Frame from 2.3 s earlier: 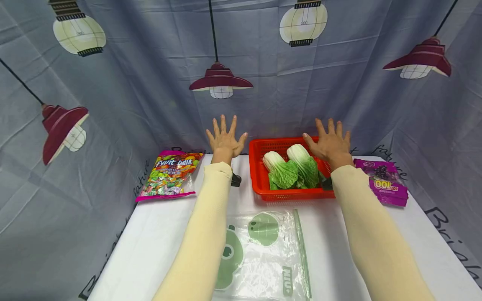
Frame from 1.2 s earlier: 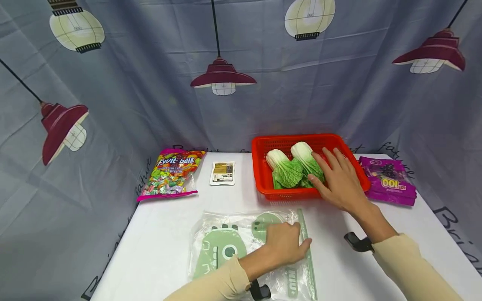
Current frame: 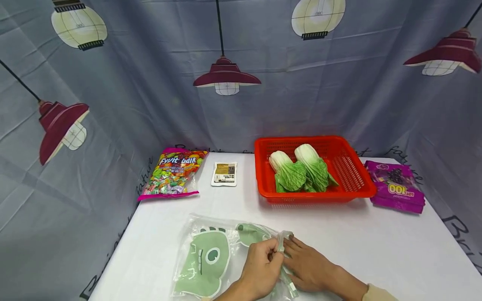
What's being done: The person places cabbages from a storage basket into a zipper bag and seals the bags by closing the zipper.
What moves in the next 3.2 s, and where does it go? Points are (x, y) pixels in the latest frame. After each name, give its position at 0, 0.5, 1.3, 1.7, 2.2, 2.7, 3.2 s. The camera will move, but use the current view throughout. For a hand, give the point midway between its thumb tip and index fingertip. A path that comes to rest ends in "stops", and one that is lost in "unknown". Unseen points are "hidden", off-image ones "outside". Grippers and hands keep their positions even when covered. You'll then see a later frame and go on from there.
green and white napa cabbage: (313, 166) (313, 166) (313, 166) (310, 164) (309, 165) (319, 152) (316, 178)
left hand: (282, 260) (272, 252) (268, 245) (269, 246) (270, 247) (269, 247) (266, 245)
right hand: (285, 265) (278, 263) (308, 161) (316, 161) (316, 160) (325, 146) (327, 180)

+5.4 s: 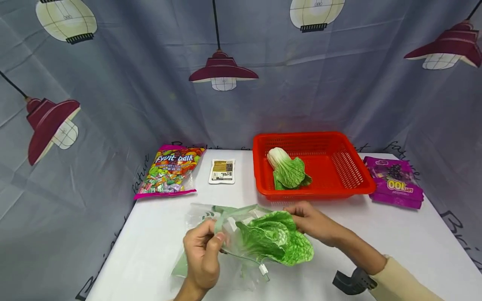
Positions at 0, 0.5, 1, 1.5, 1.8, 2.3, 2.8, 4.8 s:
clear zipper bag with green dinosaur print: (228, 242) (247, 235) (248, 252) (253, 253) (254, 253) (250, 252) (248, 247) (244, 246)
green and white napa cabbage: (265, 236) (246, 237) (228, 266) (241, 269) (242, 270) (240, 267) (239, 262) (235, 266)
green and white napa cabbage: (286, 168) (286, 168) (286, 168) (285, 169) (284, 169) (286, 165) (309, 168) (286, 224)
left hand: (227, 239) (205, 227) (240, 219) (277, 218) (276, 222) (271, 220) (267, 218) (247, 218)
right hand: (292, 227) (297, 193) (286, 197) (288, 164) (286, 166) (296, 157) (320, 164) unknown

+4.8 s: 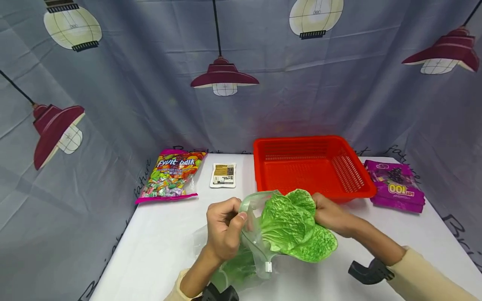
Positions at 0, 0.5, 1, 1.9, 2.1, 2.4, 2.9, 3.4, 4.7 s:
clear zipper bag with green dinosaur print: (245, 249) (257, 223) (274, 231) (257, 216) (260, 210) (277, 205) (293, 212) (305, 215) (271, 225)
green and white napa cabbage: (236, 269) hidden hidden (251, 265) (286, 240) (298, 239) (305, 247) hidden (283, 249)
green and white napa cabbage: (286, 227) (287, 206) (283, 232) (260, 235) (264, 225) (279, 216) (297, 223) (300, 227) (265, 231)
left hand: (248, 221) (212, 205) (218, 205) (204, 196) (204, 205) (212, 184) (243, 176) (257, 181) (197, 186)

